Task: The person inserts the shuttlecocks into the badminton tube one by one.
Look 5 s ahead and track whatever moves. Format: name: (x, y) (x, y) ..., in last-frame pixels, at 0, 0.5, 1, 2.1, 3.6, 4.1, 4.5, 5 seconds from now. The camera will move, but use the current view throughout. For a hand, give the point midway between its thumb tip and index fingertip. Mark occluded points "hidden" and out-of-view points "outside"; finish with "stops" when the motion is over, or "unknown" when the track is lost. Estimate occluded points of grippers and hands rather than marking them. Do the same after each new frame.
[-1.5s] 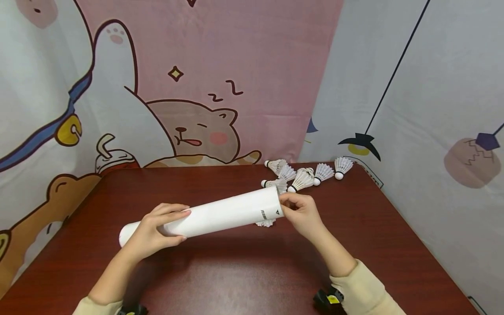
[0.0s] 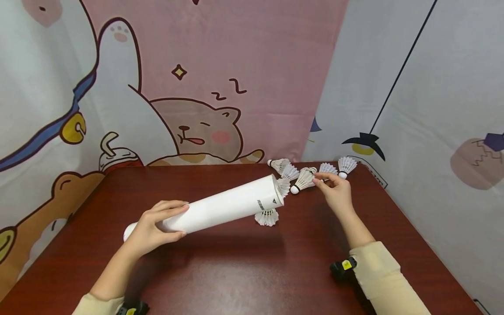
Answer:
white shuttlecock: (303, 181) (303, 181) (304, 181) (303, 186) (295, 180) (282, 187) (281, 191) (279, 193)
right hand: (321, 178) (322, 177) (321, 180) (320, 186) (319, 186) (300, 196) (295, 199) (287, 202)

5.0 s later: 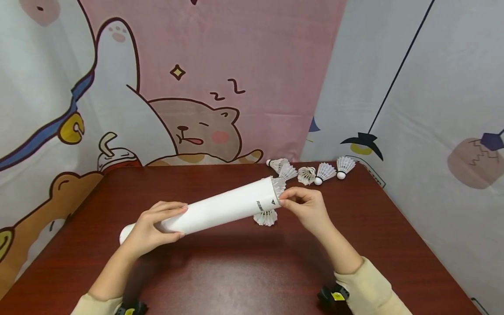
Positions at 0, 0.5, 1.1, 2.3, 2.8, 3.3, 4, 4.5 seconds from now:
right hand: (286, 201) (282, 201) (288, 196) (319, 172) (319, 170) (317, 171) (323, 171) (324, 168)

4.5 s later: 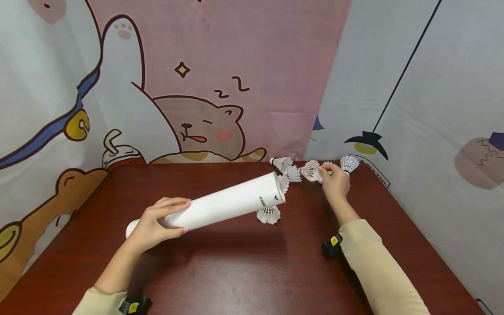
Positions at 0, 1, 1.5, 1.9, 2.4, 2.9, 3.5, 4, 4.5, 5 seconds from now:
white shuttlecock: (311, 171) (305, 174) (301, 178) (292, 183) (285, 187) (283, 190) (284, 196) hidden hidden hidden
right hand: (327, 167) (323, 170) (319, 172) (306, 178) (293, 181) (286, 186) (285, 189) (281, 193) (284, 193) (299, 178)

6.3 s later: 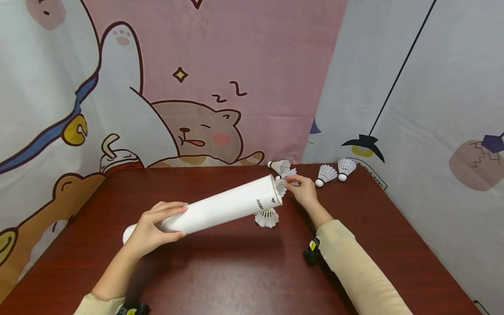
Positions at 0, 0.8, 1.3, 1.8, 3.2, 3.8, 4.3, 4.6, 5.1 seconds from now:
white shuttlecock: (281, 186) (282, 186) (289, 180) (294, 178) (284, 191) (284, 193) (287, 194) (285, 198) hidden
right hand: (291, 182) (293, 181) (308, 175) (315, 172) (301, 183) (293, 186) (286, 190) (281, 193) (279, 196)

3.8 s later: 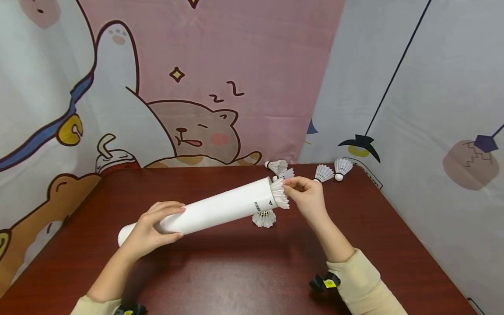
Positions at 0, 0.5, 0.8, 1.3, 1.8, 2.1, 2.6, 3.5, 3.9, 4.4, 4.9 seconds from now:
right hand: (290, 186) (283, 189) (278, 193) (276, 195) (285, 185) (305, 174) (329, 167) (336, 171) (334, 177) (332, 179) (333, 175)

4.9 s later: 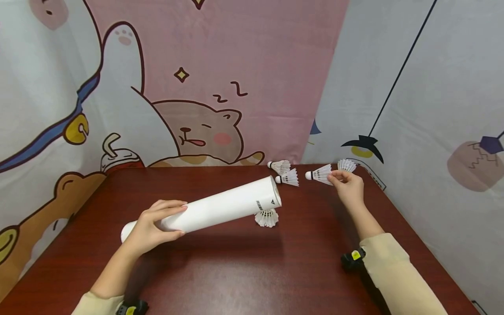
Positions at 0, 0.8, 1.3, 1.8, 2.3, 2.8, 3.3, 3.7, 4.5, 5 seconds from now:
white shuttlecock: (320, 175) (307, 173) (294, 180) (283, 188) (279, 191) (278, 191) hidden hidden hidden hidden
right hand: (336, 175) (324, 177) (314, 186) (296, 196) (286, 200) (284, 200) (278, 203) (279, 203) (302, 179) (307, 176)

